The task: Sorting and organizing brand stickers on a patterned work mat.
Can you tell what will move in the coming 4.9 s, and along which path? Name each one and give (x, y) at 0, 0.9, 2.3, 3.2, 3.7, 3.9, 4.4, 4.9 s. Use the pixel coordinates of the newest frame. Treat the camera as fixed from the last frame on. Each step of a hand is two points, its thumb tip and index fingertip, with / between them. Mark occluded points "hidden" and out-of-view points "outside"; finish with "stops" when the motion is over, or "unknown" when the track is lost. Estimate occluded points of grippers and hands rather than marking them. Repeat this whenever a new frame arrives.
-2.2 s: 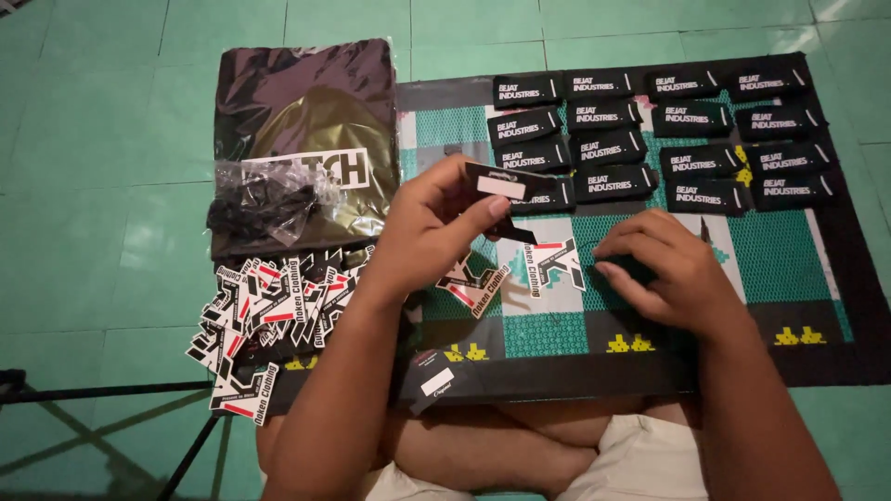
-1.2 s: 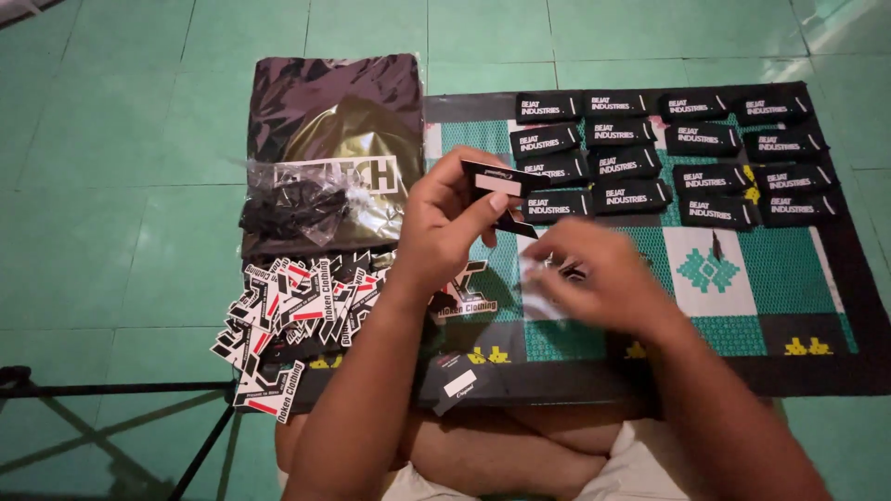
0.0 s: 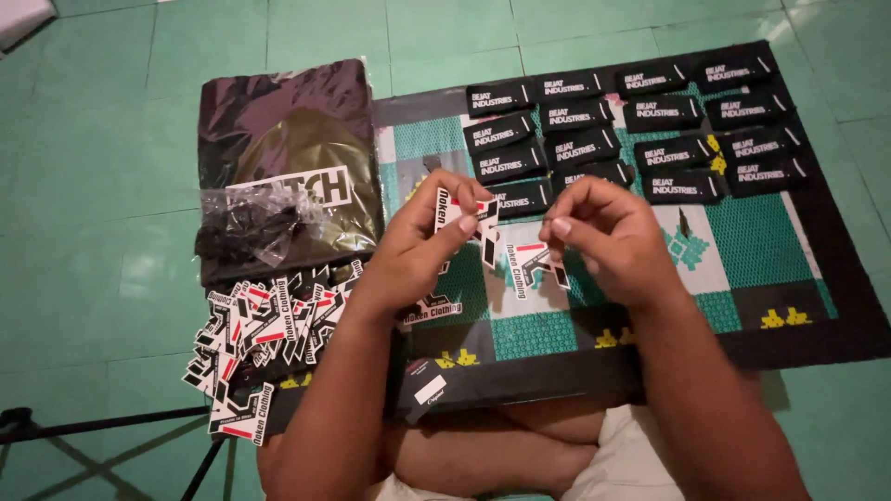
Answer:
K-shaped Noken Clothing tag with string: (468, 223) (477, 214) (553, 261) (543, 263) stops
left hand: (471, 219)/(468, 209) (480, 207)/(481, 181) (548, 280)/(548, 251) (545, 299)/(534, 243) (540, 299)/(533, 236) stops
right hand: (554, 225)/(553, 224) (574, 219)/(573, 205) (633, 217)/(623, 213) (618, 237)/(609, 232) (618, 243)/(607, 238) (620, 242)/(607, 238) (616, 247)/(604, 233) (590, 264)/(587, 245)

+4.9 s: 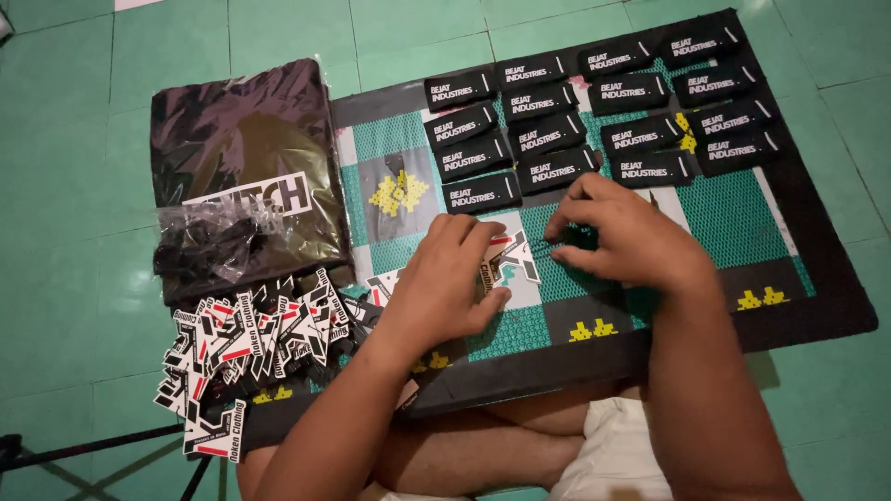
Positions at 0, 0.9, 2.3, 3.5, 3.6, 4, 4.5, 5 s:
K-shaped Noken Clothing tag with string: (510, 259) (506, 262) (493, 259) stops
left hand: (502, 297)/(502, 231) (475, 287)/(483, 219) (467, 284)/(468, 224) (462, 293)/(459, 232) (461, 292)/(458, 232) (464, 290)/(459, 230) (420, 294)/(411, 274) (403, 310)/(395, 289)
right hand: (559, 257)/(555, 237) (541, 279)/(523, 238) (529, 279)/(512, 240) (524, 288)/(505, 237) (524, 289)/(505, 235) (523, 290)/(507, 237) (505, 259)/(506, 240) (504, 242)/(509, 230)

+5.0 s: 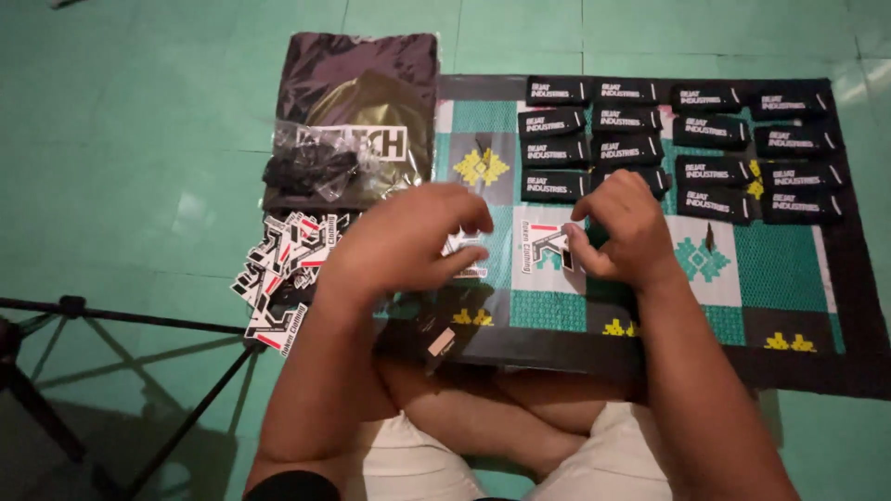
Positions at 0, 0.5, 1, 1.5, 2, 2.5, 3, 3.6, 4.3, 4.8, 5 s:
K-shaped Noken Clothing tag with string: (439, 341) (439, 341) (448, 337) (458, 279) (606, 97) (619, 118) (619, 120) (570, 139) (534, 122) (513, 109) (514, 110)
left hand: (481, 249)/(477, 232) (469, 86)/(463, 56) (432, 364)/(441, 322) (453, 294)/(458, 287) (599, 105)/(586, 95) (568, 112)/(561, 115) (578, 176)/(578, 165) (571, 157)/(565, 146) (574, 141)/(561, 116) (556, 120)/(545, 104) (552, 120)/(543, 104)
right hand: (569, 226)/(575, 218) (577, 213)/(590, 214) (574, 228)/(582, 227) (572, 232)/(579, 232) (600, 131)/(608, 120) (623, 134)/(611, 135) (630, 139)/(618, 140) (583, 154)/(586, 155) (558, 176)/(566, 136) (591, 155)/(590, 139) (597, 147)/(594, 135)

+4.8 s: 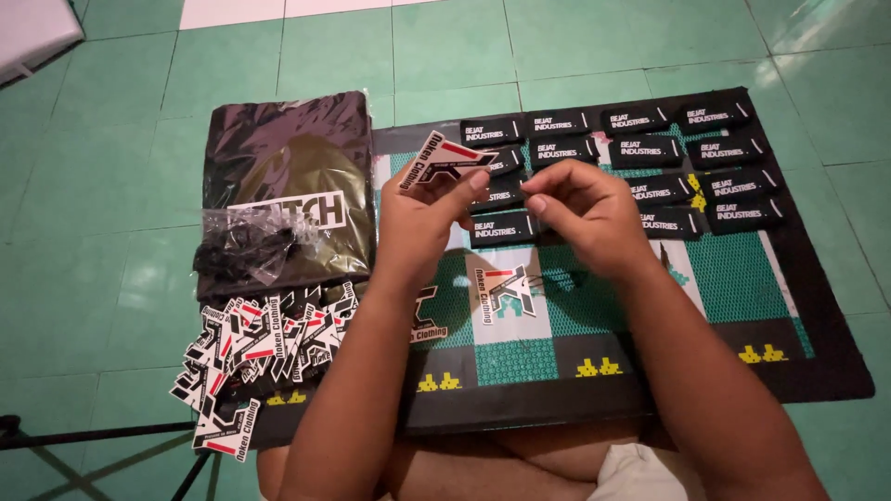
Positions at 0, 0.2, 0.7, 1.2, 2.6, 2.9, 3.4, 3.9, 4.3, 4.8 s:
K-shaped Noken Clothing tag with string: (445, 164) (446, 165) (447, 162) (445, 158) (453, 162) (450, 162) (483, 205) (509, 289) stops
left hand: (485, 177)/(473, 160) (482, 177)/(472, 160) (483, 177)/(474, 158) (482, 176)/(473, 166) (498, 172)/(481, 164) (494, 170)/(476, 170) (491, 210)/(479, 166) (503, 298)/(498, 272) (493, 299)/(483, 271) (462, 305)/(475, 265)
right hand: (530, 202)/(527, 186) (534, 194)/(530, 182) (538, 199)/(530, 193) (535, 204)/(527, 199) (561, 170)/(556, 161) (553, 175)/(548, 175) (575, 181)/(573, 182) (582, 256)/(581, 262) (582, 272)/(577, 276) (542, 311)/(535, 268)

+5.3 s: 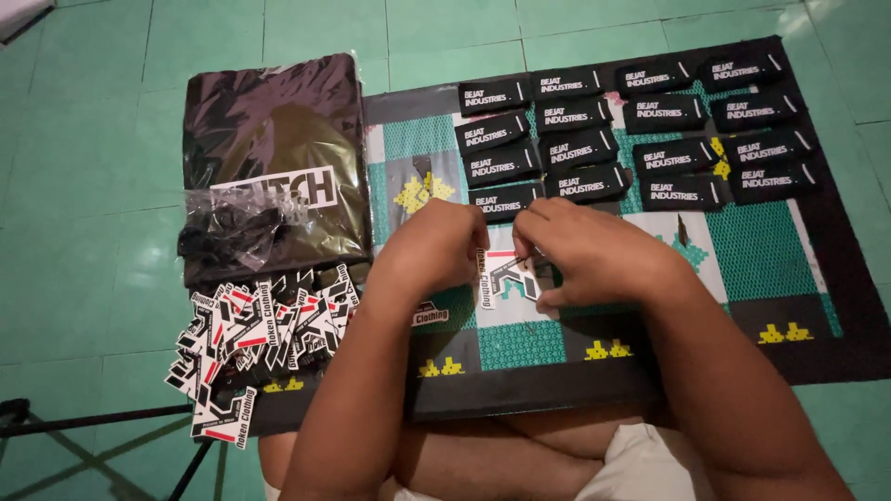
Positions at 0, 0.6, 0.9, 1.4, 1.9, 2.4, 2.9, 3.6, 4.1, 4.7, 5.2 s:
K-shaped Noken Clothing tag with string: hidden hidden hidden hidden hidden hidden hidden hidden (341, 321) (347, 319) (346, 298)
left hand: (469, 279)/(477, 251) (471, 286)/(480, 251) (473, 288)/(480, 251) (473, 290)/(477, 256) (476, 289)/(475, 254) (475, 288)/(476, 254) (467, 288)/(471, 251) (394, 257)/(384, 237) (320, 346)/(334, 308) (346, 334)/(336, 295) (349, 309)/(344, 268)
right hand: (545, 312)/(533, 259) (549, 297)/(524, 243) (547, 297)/(524, 246) (548, 311)/(521, 242) (545, 309)/(514, 241) (549, 306)/(518, 243) (545, 309)/(523, 247) (506, 242)/(506, 230) (504, 253)/(502, 228) (499, 253)/(496, 235) (502, 255)/(499, 236)

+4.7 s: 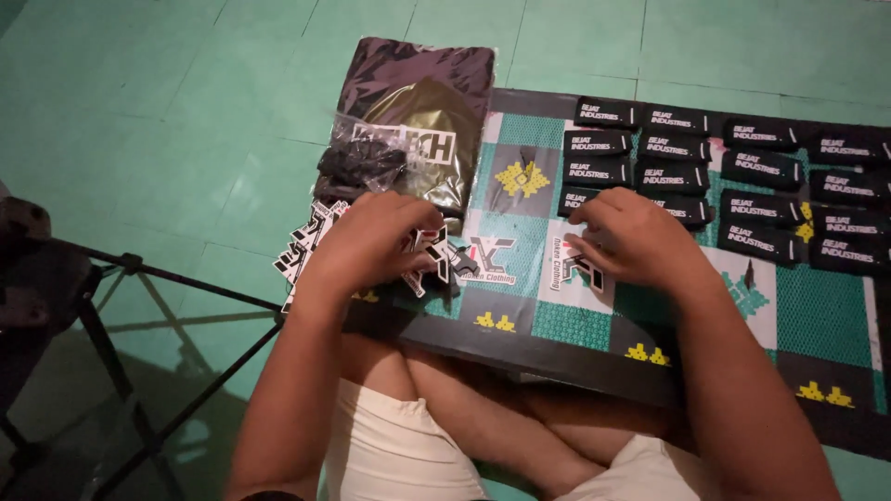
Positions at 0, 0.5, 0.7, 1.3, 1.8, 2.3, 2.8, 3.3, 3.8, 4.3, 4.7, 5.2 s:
K-shaped Noken Clothing tag with string: (432, 256) (433, 242) (432, 241) (447, 238) (566, 215) (555, 218) (555, 229) (555, 226) (545, 213) (540, 211) (542, 203) (586, 257)
left hand: (427, 267)/(431, 232) (433, 251)/(441, 215) (427, 257)/(437, 222) (450, 243)/(451, 223) (591, 218)/(596, 198) (576, 226)/(589, 204) (579, 226)/(581, 209) (580, 219)/(586, 200) (575, 209)/(577, 191) (570, 207)/(574, 189) (564, 213)/(572, 175) (580, 268)/(613, 222)
right hand: (573, 242)/(576, 227) (575, 245)/(577, 229) (574, 246)/(576, 230) (572, 248)/(571, 233) (570, 235)/(576, 211) (604, 211)/(605, 219) (611, 205)/(608, 203) (597, 208)/(591, 203) (604, 206)/(601, 195) (612, 199)/(610, 190) (619, 199)/(620, 189) (653, 250)/(651, 254)

